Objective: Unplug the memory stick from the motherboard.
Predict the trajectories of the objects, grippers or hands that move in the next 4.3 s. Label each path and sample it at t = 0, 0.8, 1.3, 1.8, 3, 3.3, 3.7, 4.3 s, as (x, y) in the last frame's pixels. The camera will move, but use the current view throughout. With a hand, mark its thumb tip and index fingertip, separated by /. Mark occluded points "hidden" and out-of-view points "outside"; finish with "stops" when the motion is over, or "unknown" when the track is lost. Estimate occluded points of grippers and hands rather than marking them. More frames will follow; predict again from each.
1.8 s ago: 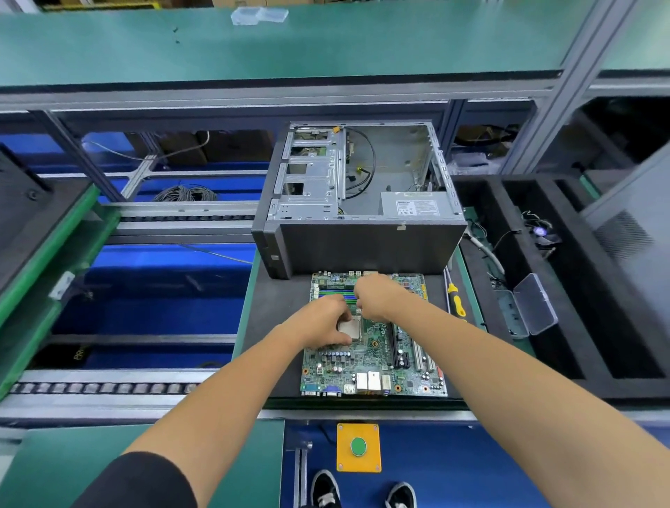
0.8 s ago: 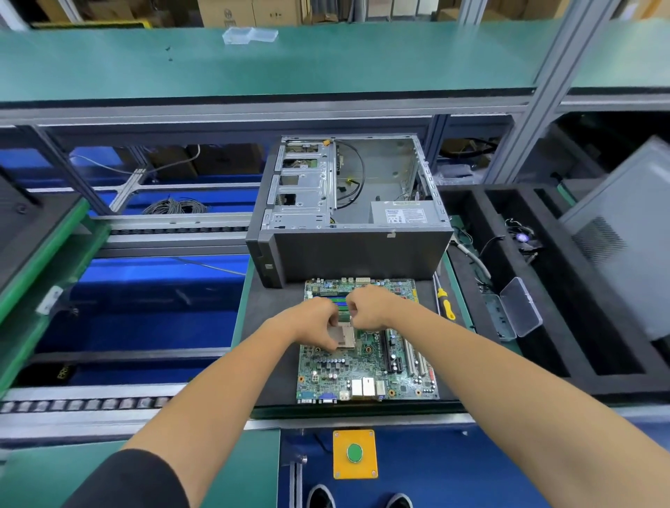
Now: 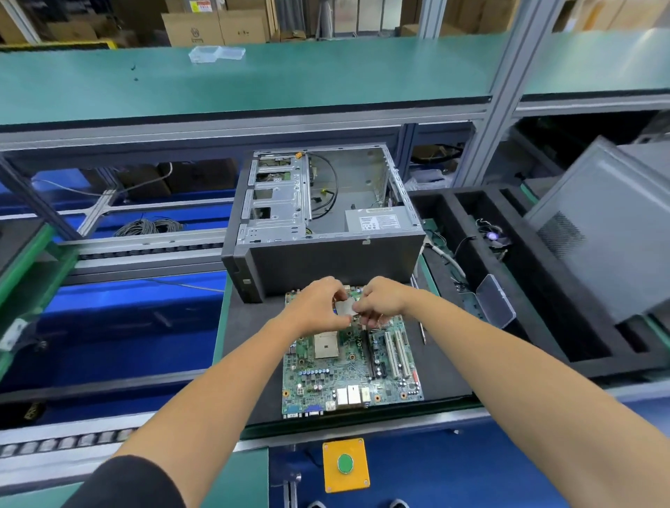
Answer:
square CPU chip: (347, 307) (452, 277) (448, 279) stops
left hand: (350, 316)/(345, 300) (457, 287)/(443, 268) (458, 283)/(446, 271) (452, 284)/(436, 271) (294, 291)/(292, 297) (289, 297)/(289, 305) (286, 298)/(290, 304) (306, 298)/(304, 299)
right hand: (356, 307)/(361, 314) (473, 279)/(478, 287) (449, 273)/(457, 269) (457, 277)/(453, 264) (357, 293)/(361, 295) (366, 290)/(369, 296) (364, 293)/(362, 295) (358, 294)/(353, 297)

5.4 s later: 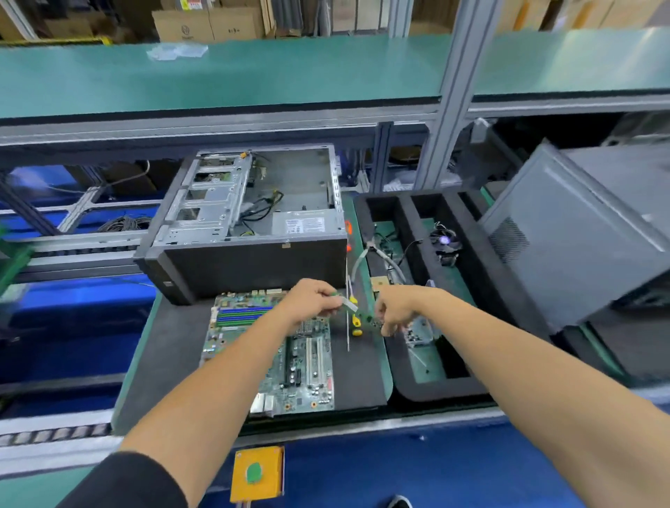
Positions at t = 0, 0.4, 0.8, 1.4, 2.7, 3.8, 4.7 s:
green memory stick: (356, 310) (401, 316) (398, 324) (393, 314) stops
left hand: (342, 302)/(339, 306) (391, 290)/(387, 287) (381, 301)/(385, 305) (263, 294)/(266, 302) (246, 352)/(243, 335) (231, 324)/(225, 296) (223, 316)/(204, 327)
right hand: (387, 329)/(392, 320) (410, 327)/(419, 328) (408, 333)/(419, 335) (314, 308)/(322, 309) (253, 358)/(268, 349) (281, 321)/(296, 293) (294, 311)/(316, 312)

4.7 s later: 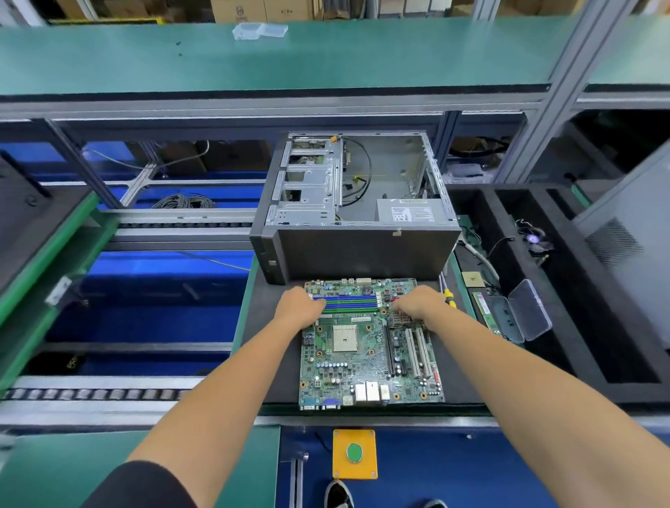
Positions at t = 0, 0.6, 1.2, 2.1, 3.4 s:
green motherboard: (367, 341) (369, 339) (379, 338) (617, 348) (655, 301)
left hand: (320, 298)/(305, 307) (317, 296)/(302, 307) (320, 288)/(312, 306) (518, 295)/(507, 312) (550, 292)/(558, 298)
right hand: (391, 299)/(409, 302) (394, 297)/(411, 297) (401, 289)/(422, 286) (665, 276)/(667, 272) (659, 242)/outside

